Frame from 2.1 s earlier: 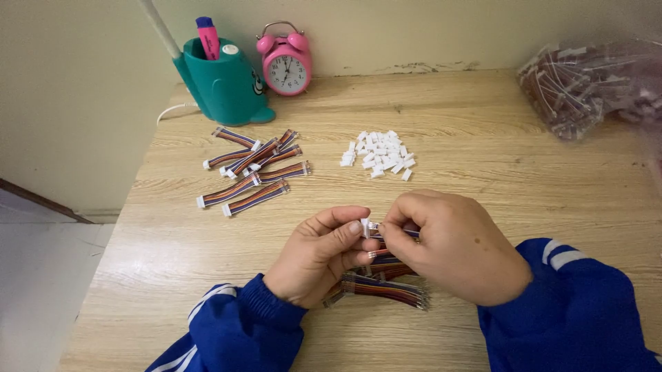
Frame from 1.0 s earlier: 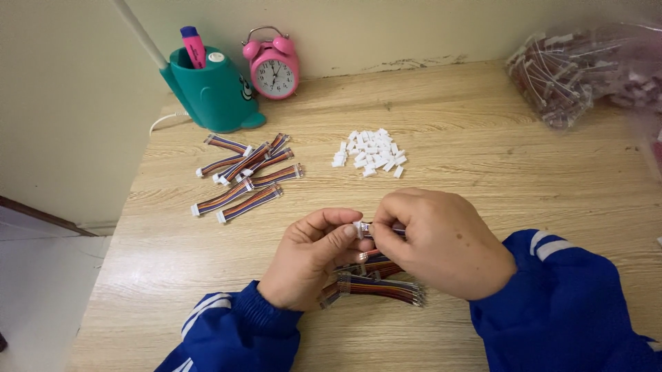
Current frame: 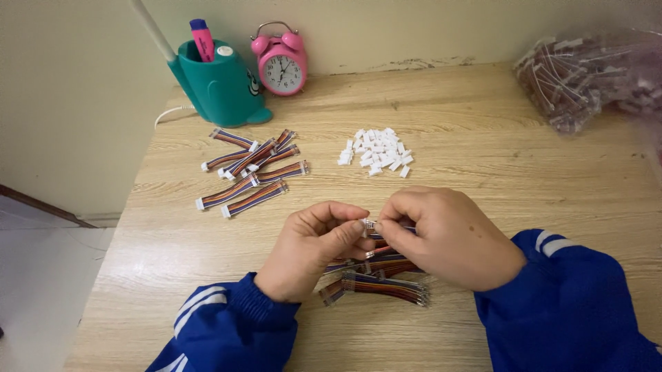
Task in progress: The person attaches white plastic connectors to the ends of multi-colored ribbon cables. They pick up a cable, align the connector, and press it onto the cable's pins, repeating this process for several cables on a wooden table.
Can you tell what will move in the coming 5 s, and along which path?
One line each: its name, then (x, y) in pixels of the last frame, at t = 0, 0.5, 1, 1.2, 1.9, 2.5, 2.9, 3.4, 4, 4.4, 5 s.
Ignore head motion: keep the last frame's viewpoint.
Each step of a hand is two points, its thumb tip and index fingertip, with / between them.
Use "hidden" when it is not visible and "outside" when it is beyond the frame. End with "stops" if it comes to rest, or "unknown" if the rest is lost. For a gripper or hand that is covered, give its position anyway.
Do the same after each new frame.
white plastic connector: (366, 226) (364, 223) (365, 217) (363, 215) stops
multi-colored ribbon cable: (405, 236) (401, 231) (403, 224) (400, 223) (398, 223) (399, 223) (398, 222) (401, 223) (402, 221) (403, 235) (397, 222)
left hand: (360, 228)/(363, 218) (359, 221)/(361, 217) (362, 218)/(367, 214) (358, 216)/(366, 207) (362, 217)/(367, 213) (360, 218)/(366, 209) (358, 216)/(365, 209) (358, 216)/(365, 208) (357, 212)/(361, 203) stops
right hand: (385, 224)/(392, 236) (378, 224)/(383, 233) (378, 217)/(382, 230) (375, 217)/(379, 229) (374, 216)/(378, 228) (376, 215)/(378, 228) (377, 215)/(378, 225) (376, 215)/(379, 229) (379, 212)/(379, 220) (374, 216)/(378, 225) (375, 215)/(375, 222)

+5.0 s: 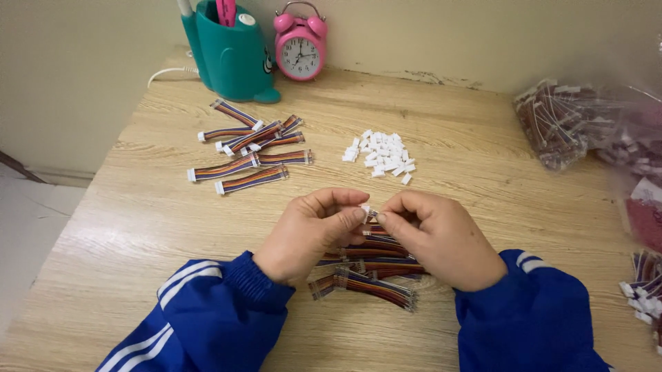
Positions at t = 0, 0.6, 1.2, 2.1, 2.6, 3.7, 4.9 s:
white plastic connector: (365, 211) (371, 223) (371, 221) (369, 227) (373, 226) (375, 227) (379, 231)
multi-colored ribbon cable: (403, 226) (412, 235) (408, 237) (404, 243) (401, 243) (401, 244) (416, 244)
left hand: (364, 214)/(364, 204) (367, 222)/(372, 216) (370, 224)/(375, 221) (371, 235)/(379, 229) (373, 232)/(385, 225) (371, 234)/(386, 220) (377, 235)/(378, 228)
right hand: (382, 217)/(380, 224) (389, 222)/(390, 231) (390, 223)/(394, 236) (392, 231)/(400, 244) (394, 230)/(404, 242) stops

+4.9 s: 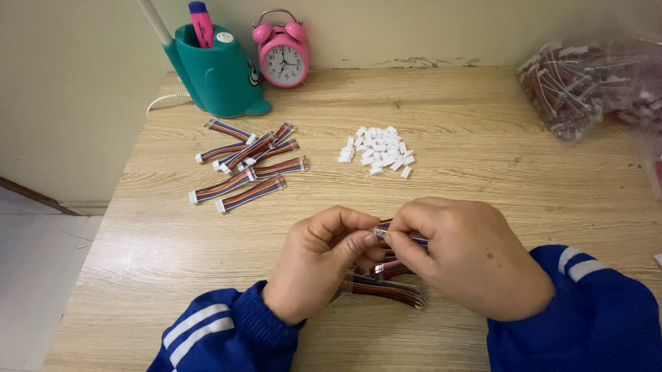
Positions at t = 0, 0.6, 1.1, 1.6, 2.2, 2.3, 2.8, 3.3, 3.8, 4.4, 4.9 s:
white plastic connector: (376, 234) (370, 228) (363, 233) (371, 229) (371, 226) (367, 224) (373, 226) (373, 234) (370, 236) (369, 237) (375, 241)
multi-colored ribbon cable: (414, 243) (411, 240) (400, 249) (411, 241) (412, 240) (411, 239) (410, 240) (409, 244) (408, 245) (408, 246) (411, 251)
left hand: (375, 237)/(375, 230) (373, 236)/(376, 221) (365, 241)/(376, 230) (370, 235)/(370, 225) (367, 231)/(374, 219) (364, 231)/(367, 213) (367, 230)/(371, 223) (370, 240)/(370, 232) (367, 242)/(366, 236) (366, 241)/(366, 235) (372, 247)/(373, 240)
right hand: (394, 231)/(403, 244) (391, 228)/(397, 240) (384, 240)/(390, 252) (392, 231)/(399, 242) (391, 229)/(397, 241) (388, 230)/(395, 244) (384, 232)/(381, 241) (382, 235)/(383, 248) (382, 239)/(381, 251) (378, 241)/(380, 253) (387, 250)/(384, 257)

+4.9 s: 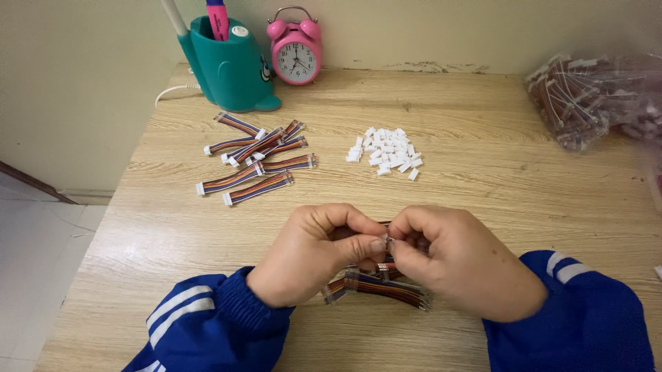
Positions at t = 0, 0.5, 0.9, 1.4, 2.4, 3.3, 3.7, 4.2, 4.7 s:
white plastic connector: (386, 240) (378, 232) (381, 233) (385, 236) (386, 238) (373, 222) stops
multi-colored ribbon cable: (421, 251) (416, 245) (421, 245) (421, 247) (424, 249) (411, 239) stops
left hand: (382, 246)/(383, 239) (376, 235)/(375, 230) (378, 238)/(379, 231) (381, 241)/(380, 233) (382, 243)/(382, 237) (370, 228)/(367, 220) (367, 226)/(366, 210) (368, 225)/(371, 221) (369, 226)/(371, 223)
right hand: (396, 249)/(393, 256) (394, 243)/(393, 210) (394, 243)/(384, 201) (397, 240)/(386, 198) (399, 241)/(388, 201) (391, 228)/(395, 242) (387, 228)/(389, 237) (393, 228)/(399, 241) (390, 230)/(396, 244)

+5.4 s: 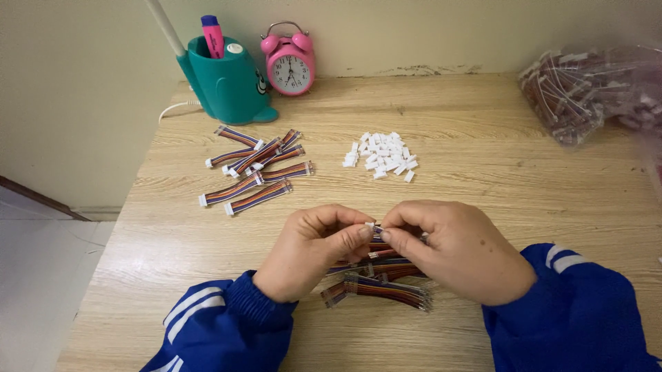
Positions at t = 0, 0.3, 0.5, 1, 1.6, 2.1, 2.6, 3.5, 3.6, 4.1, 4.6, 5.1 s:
white plastic connector: (369, 226) (369, 228) (367, 227) (370, 230) (372, 229) (366, 222) hidden hidden hidden hidden (356, 207) hidden
multi-colored ribbon cable: (411, 241) (410, 243) (408, 243) (409, 243) (410, 243) (406, 239) (410, 239) (436, 223) (435, 218) (431, 220) (434, 218) (427, 233)
left hand: (368, 231)/(375, 229) (369, 235)/(370, 234) (366, 234)/(370, 232) (369, 238)/(374, 232) (372, 239)/(374, 235) (366, 228)/(367, 229) (348, 215)/(360, 210) (388, 204)/(390, 210) (382, 199)/(389, 206) (385, 201)/(381, 215) (350, 183)/(377, 199) (381, 206)/(374, 220)
right hand: (387, 234)/(386, 244) (384, 235)/(387, 249) (382, 235)/(386, 250) (385, 237)/(387, 248) (384, 234)/(383, 245) (379, 234)/(387, 252) (388, 230)/(392, 246) (414, 219)/(416, 235) (414, 213)/(416, 228) (416, 210)/(420, 229) (415, 208)/(425, 228) (408, 223)/(417, 243)

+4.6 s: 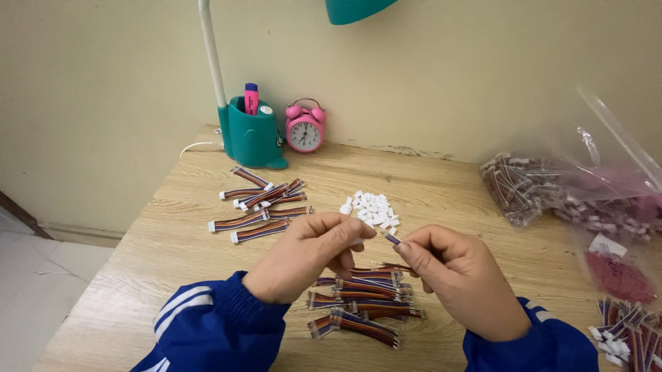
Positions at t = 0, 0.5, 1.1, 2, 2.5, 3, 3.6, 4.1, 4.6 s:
multi-colored ribbon cable: (415, 258) (409, 268) (394, 247) (410, 265) stops
left hand: (357, 221)/(373, 238) (377, 242)/(370, 253) (359, 220)/(359, 233) (378, 242)/(381, 246) (372, 232)/(373, 247) (376, 243)/(373, 251) (379, 246)/(370, 259) (377, 241)/(371, 251) (363, 239)/(374, 225)
right hand: (401, 248)/(407, 266) (396, 259)/(400, 277) (438, 271)/(432, 260) (394, 250)/(391, 255) (397, 248)/(396, 258) (393, 252)/(391, 260) (391, 260)/(389, 265) (390, 254)/(388, 261) (398, 254)/(398, 264)

